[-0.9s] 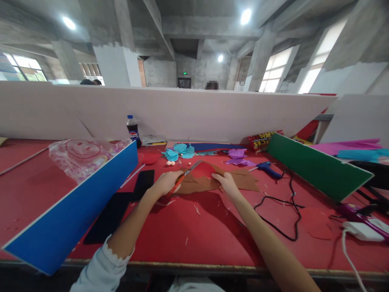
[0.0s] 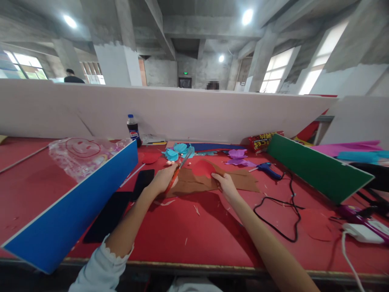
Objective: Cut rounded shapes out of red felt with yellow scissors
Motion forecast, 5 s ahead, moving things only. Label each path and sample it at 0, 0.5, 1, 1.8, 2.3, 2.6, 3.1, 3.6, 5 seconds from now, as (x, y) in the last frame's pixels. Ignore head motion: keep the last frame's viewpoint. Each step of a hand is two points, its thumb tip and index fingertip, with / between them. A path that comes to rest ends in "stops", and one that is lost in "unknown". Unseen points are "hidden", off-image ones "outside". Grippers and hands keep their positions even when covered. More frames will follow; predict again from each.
yellow and red handled scissors: (178, 170) (188, 174) (187, 175) (186, 175) (186, 177) (184, 173) (184, 177) (185, 179) (185, 181)
red felt circle with brown felt backing: (203, 170) (210, 165) (209, 166) (210, 166) (209, 166) (209, 166) (204, 175) (205, 175) (206, 178)
left hand: (178, 177)/(179, 169) (184, 185)/(187, 174) (183, 184)/(187, 175) (184, 183)/(185, 177) (186, 182)/(183, 179) (181, 181)/(184, 172) (181, 183)/(182, 177) (182, 186)/(184, 180) (181, 187)/(181, 185)
right hand: (213, 174)/(213, 177) (217, 171)/(216, 168) (216, 172)/(214, 169) (217, 172)/(216, 169) (218, 171)/(216, 169) (218, 171)/(216, 169) (215, 177)/(211, 178) stops

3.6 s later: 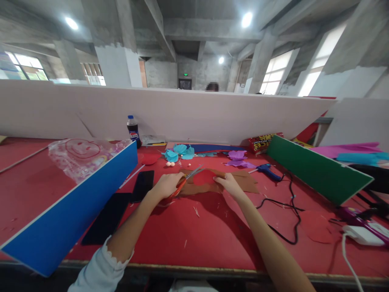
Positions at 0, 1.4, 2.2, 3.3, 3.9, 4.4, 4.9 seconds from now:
yellow and red handled scissors: (184, 180) (185, 182) (178, 184) (165, 188) stops
red felt circle with brown felt backing: (204, 177) (206, 179) (202, 185) (195, 186) (196, 181) stops
left hand: (181, 187)/(183, 182) (180, 188)/(181, 186) (179, 188)/(171, 187) (192, 186)/(193, 188) (196, 182)/(199, 179) (196, 184)/(199, 180) (193, 180)/(195, 177)
right hand: (215, 179)/(209, 176) (217, 180)/(210, 178) (213, 184)/(206, 181) (206, 182)/(203, 175) (201, 182)/(198, 182) stops

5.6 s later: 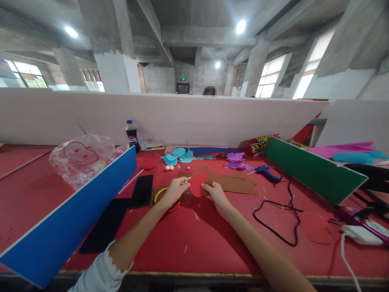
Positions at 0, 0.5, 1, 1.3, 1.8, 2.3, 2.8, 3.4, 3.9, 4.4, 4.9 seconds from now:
yellow and red handled scissors: (164, 192) (178, 190) (177, 187) (176, 189) (177, 179) (188, 184) stops
red felt circle with brown felt backing: (199, 184) (199, 183) (200, 183) (200, 183) (203, 180) (207, 177) stops
left hand: (192, 184)/(194, 182) (177, 195)/(171, 193) (174, 196)/(171, 192) (172, 196)/(170, 192) (174, 187)/(174, 183) (183, 194)/(186, 185) (183, 193)/(187, 184) stops
right hand: (202, 184)/(201, 185) (202, 183)/(201, 183) (202, 183)/(201, 183) (203, 183)/(201, 183) (206, 181)/(203, 179) (211, 178)/(209, 175) stops

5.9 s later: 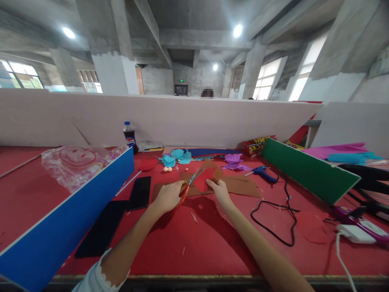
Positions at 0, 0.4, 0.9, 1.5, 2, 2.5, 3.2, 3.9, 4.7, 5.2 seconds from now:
right hand: (208, 180)/(206, 178) (207, 181)/(205, 179) (207, 181)/(205, 179) (206, 182)/(204, 183) (207, 181)/(205, 181) (206, 182)/(204, 182) (204, 183)/(205, 187) (202, 185)/(203, 189) (206, 184)/(205, 186) (208, 184)/(205, 184)

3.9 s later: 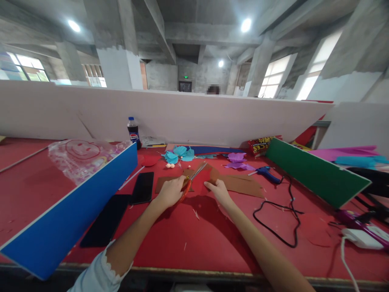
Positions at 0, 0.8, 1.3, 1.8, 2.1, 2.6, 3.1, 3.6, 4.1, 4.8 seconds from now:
left hand: (184, 188)/(186, 181) (181, 187)/(183, 181) (183, 192)/(187, 183) (182, 193)/(186, 184) (182, 191)/(186, 185) (181, 191)/(184, 188) (182, 192)/(183, 190) (182, 190)/(184, 187) stops

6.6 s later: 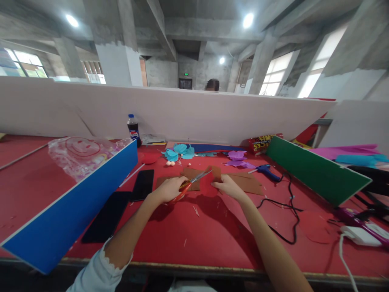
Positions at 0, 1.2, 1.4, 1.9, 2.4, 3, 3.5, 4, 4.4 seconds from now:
yellow and red handled scissors: (190, 183) (189, 184) (189, 184) (189, 184) (190, 182) (190, 182) (189, 182) (189, 181) (186, 176)
red felt circle with brown felt backing: (208, 181) (207, 182) (207, 181) (206, 182) (203, 180) (202, 181) (200, 181) (200, 180) (202, 178)
left hand: (183, 193)/(188, 183) (183, 191)/(187, 185) (182, 190)/(187, 185) (185, 191)/(187, 185) (183, 190)/(187, 182) (183, 189)/(187, 181) (185, 188)/(187, 183) (184, 189)/(186, 184) (183, 184)/(185, 177)
right hand: (214, 184)/(210, 184) (213, 185)/(210, 186) (214, 185)/(210, 186) (212, 184)/(209, 185) (207, 184)/(207, 186) stops

